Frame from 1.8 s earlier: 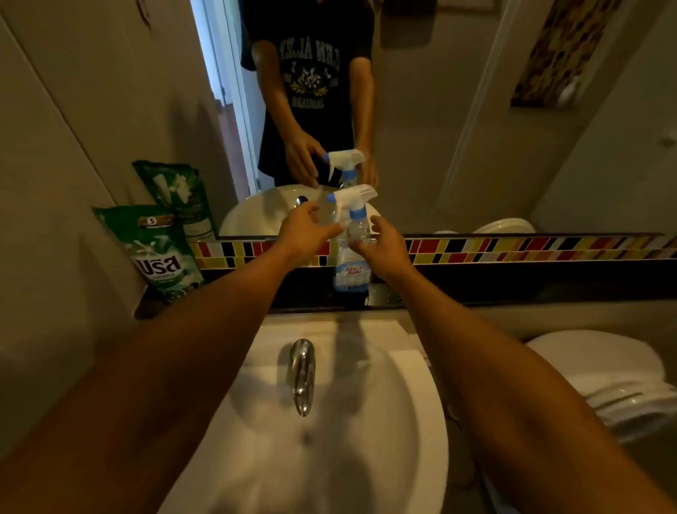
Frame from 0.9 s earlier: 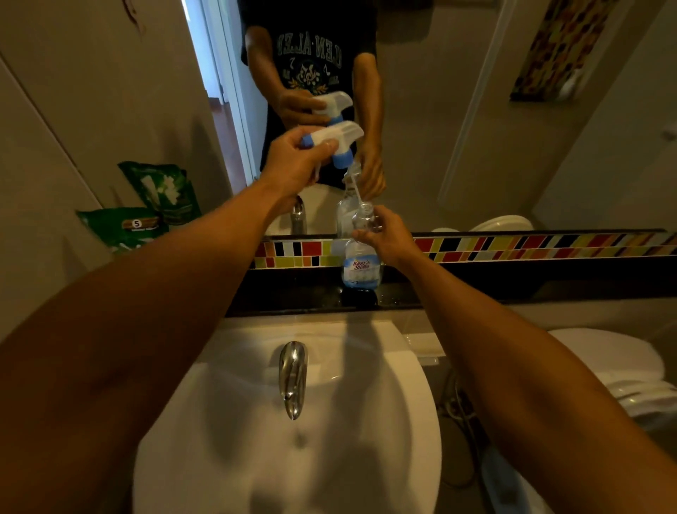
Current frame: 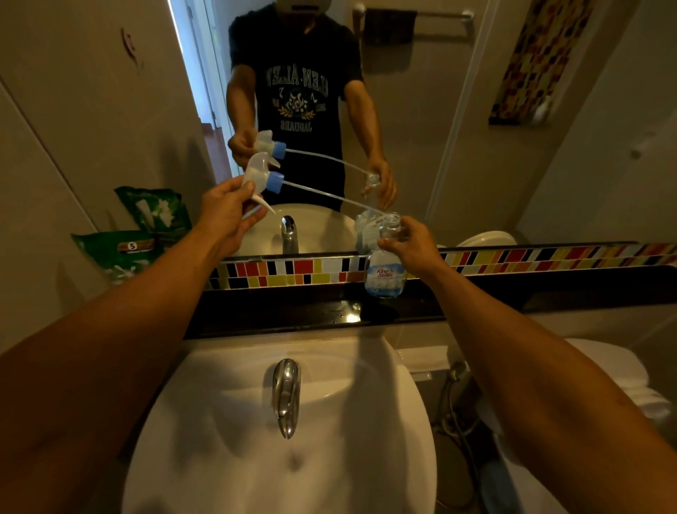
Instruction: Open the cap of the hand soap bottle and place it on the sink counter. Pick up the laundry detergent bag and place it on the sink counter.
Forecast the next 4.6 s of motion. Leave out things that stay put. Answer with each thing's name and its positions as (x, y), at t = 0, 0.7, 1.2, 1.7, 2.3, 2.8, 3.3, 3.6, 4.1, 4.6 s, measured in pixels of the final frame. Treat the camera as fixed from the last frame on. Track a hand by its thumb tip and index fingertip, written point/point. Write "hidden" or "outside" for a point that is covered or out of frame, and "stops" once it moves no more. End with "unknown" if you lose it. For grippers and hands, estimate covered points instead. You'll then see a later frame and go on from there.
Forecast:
clear spray bottle with blue label: (386, 263) (336, 281) (317, 282) (316, 284) (319, 277) stops
white and blue spray nozzle: (260, 175) (263, 276) (265, 298) (269, 301) (265, 299) (261, 298) (261, 298) (261, 298) hidden hidden
green laundry detergent pouch: (122, 258) (122, 258) (122, 258) (122, 258) (122, 258) (61, 270) (54, 267) (54, 267) (171, 297) (201, 308)
left hand: (250, 185)/(256, 179) (260, 289)/(260, 280) (260, 310)/(256, 304) (262, 313)/(258, 308) (189, 308)/(174, 297) (112, 279)/(85, 262) (109, 278)/(110, 271) (148, 254)/(156, 250) (225, 225)/(231, 221) (227, 216)/(234, 214)
right hand: (380, 242)/(385, 227) (333, 262)/(336, 244) (311, 266)/(314, 246) (318, 274)/(321, 244) (245, 290)/(245, 271) (168, 278)/(159, 267) (183, 272)/(171, 276) (219, 261)/(209, 263) (285, 258)/(281, 244) (266, 284)/(292, 250)

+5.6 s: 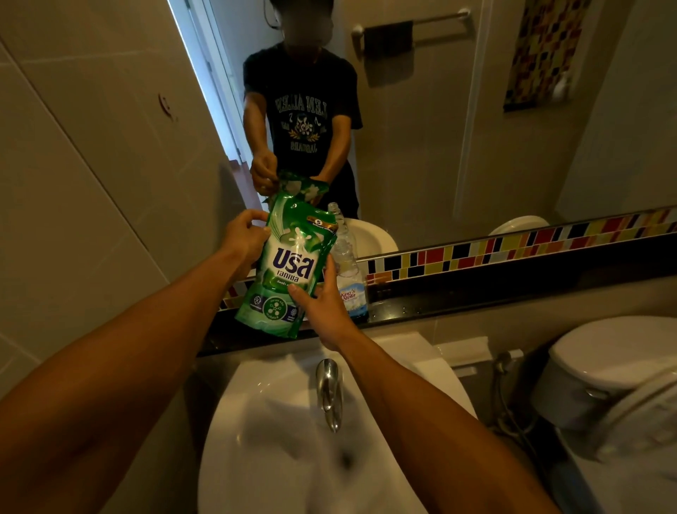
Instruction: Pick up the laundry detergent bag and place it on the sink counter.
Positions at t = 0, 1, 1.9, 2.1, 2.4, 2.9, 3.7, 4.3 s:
left hand: (268, 230)/(272, 219) (277, 224)/(281, 210) (275, 223)/(277, 210) (275, 222)/(276, 210) (275, 222)/(277, 208) (275, 221)/(277, 208) (272, 219)/(275, 205) (273, 217)/(275, 203)
right hand: (290, 290)/(322, 250) (290, 283)/(321, 249) (285, 285)/(314, 250) (283, 285)/(312, 249) (282, 284)/(311, 249) (282, 282)/(310, 250) stops

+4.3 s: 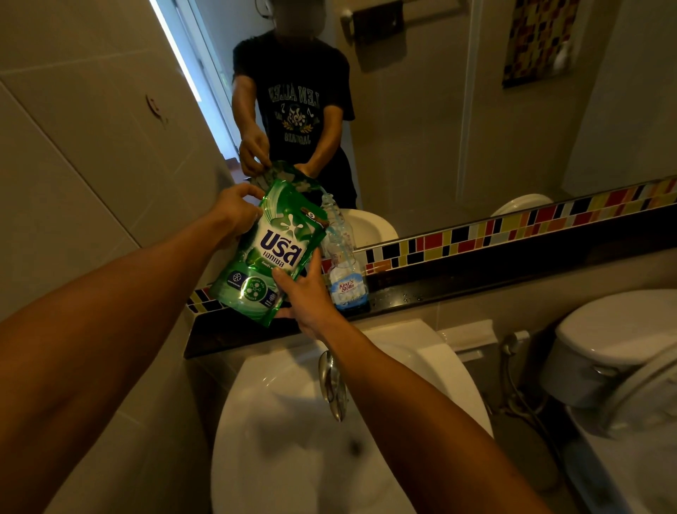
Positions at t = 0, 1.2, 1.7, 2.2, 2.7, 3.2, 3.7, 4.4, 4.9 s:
green laundry detergent pouch: (273, 252) (269, 251) (269, 251) (282, 261) (298, 279) (299, 280) (224, 287) (188, 294) (185, 292)
left hand: (263, 212)/(265, 197) (260, 209)/(264, 193) (260, 208)/(265, 193) (264, 225)/(267, 211) (268, 254)/(271, 242) (273, 271)/(274, 263) (192, 285)/(192, 280) (161, 306)/(157, 300) (195, 325)/(182, 329)
right hand: (272, 273)/(298, 242) (269, 271)/(297, 240) (267, 271)/(296, 239) (283, 284)/(310, 249) (300, 301)/(324, 255) (325, 276)/(329, 261) (261, 277)/(255, 282) (219, 278)/(214, 281) (240, 300)/(240, 288)

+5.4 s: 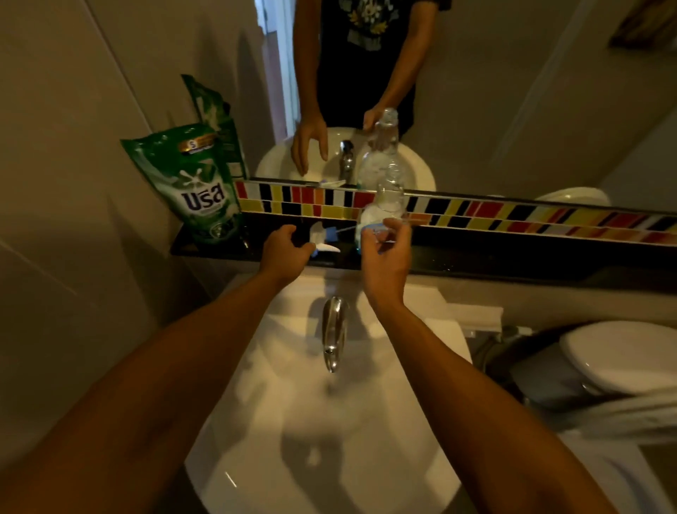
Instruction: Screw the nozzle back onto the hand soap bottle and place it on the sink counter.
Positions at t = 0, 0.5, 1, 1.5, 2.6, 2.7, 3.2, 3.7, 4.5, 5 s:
clear spray bottle with blue label: (381, 217) (380, 220) (395, 224) (426, 257) (382, 271) (381, 272) (366, 272) (366, 254) (367, 245) (370, 246)
white and blue spray nozzle: (320, 236) (323, 234) (289, 202) (238, 127) (340, 147) (343, 152) (330, 158) (339, 124) (340, 110) (340, 110)
left hand: (313, 243)/(292, 225) (331, 242)/(313, 228) (299, 210)/(285, 199) (248, 132)/(230, 118) (342, 172)/(342, 120) (344, 177)/(344, 126) (343, 179)/(334, 136) (355, 145)/(341, 102) (350, 140)/(339, 88) (361, 131)/(340, 86)
right hand: (367, 232)/(385, 219) (377, 206)/(389, 183) (395, 199)/(402, 179) (408, 227)/(417, 204) (359, 239)/(363, 207) (357, 238)/(361, 208) (339, 237)/(343, 208) (339, 218)/(342, 192) (341, 205)/(344, 178) (342, 204)/(346, 176)

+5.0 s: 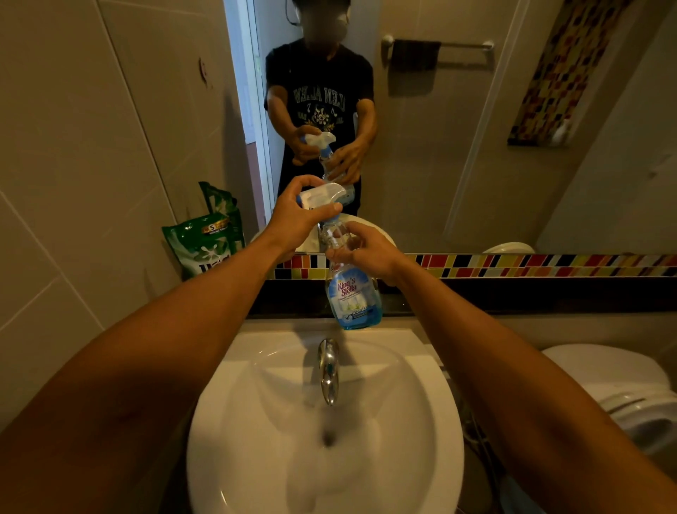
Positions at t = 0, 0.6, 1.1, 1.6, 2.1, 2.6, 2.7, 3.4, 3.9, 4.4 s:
clear spray bottle with blue label: (351, 284) (349, 283) (347, 283) (350, 283) (348, 284) (348, 288) (348, 287) (346, 284) (350, 293) (349, 303)
white and blue spray nozzle: (325, 196) (322, 196) (322, 196) (323, 197) (323, 198) (323, 200) (321, 199) (319, 198) (319, 206) (323, 215)
left hand: (338, 207)/(323, 183) (329, 212)/(319, 183) (328, 213)/(318, 183) (330, 215)/(321, 184) (330, 214)/(319, 186) (329, 217)/(317, 189) (336, 212)/(317, 188) (335, 215)/(315, 188) (331, 219)/(318, 194) (335, 227)/(325, 202)
right hand: (329, 253)/(330, 236) (326, 253)/(329, 235) (325, 252)/(327, 235) (328, 253)/(329, 236) (327, 254)/(329, 238) (327, 257)/(328, 241) (324, 256)/(326, 240) (321, 252)/(324, 234) (329, 262)/(327, 246) (332, 270)/(328, 255)

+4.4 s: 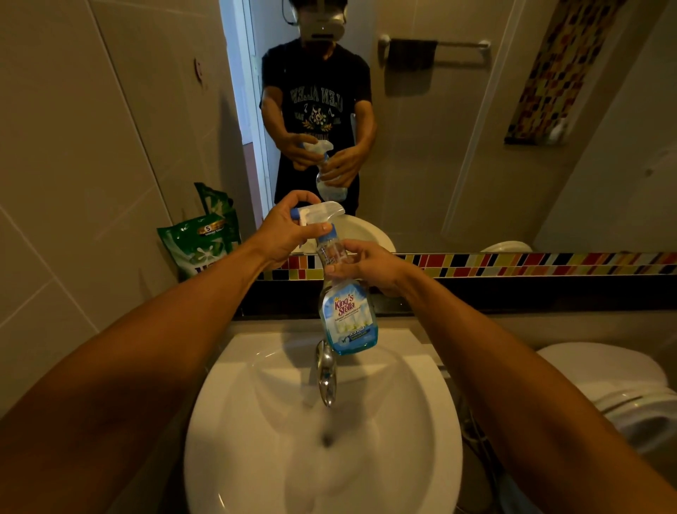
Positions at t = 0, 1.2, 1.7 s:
clear spray bottle with blue label: (346, 304) (393, 273) (394, 270)
white and blue spray nozzle: (319, 215) (394, 221) (396, 221)
left hand: (331, 227)/(321, 203) (385, 290)/(386, 275) (388, 286)/(385, 270)
right hand: (329, 271)/(324, 255) (389, 256)/(389, 237) (392, 256)/(394, 236)

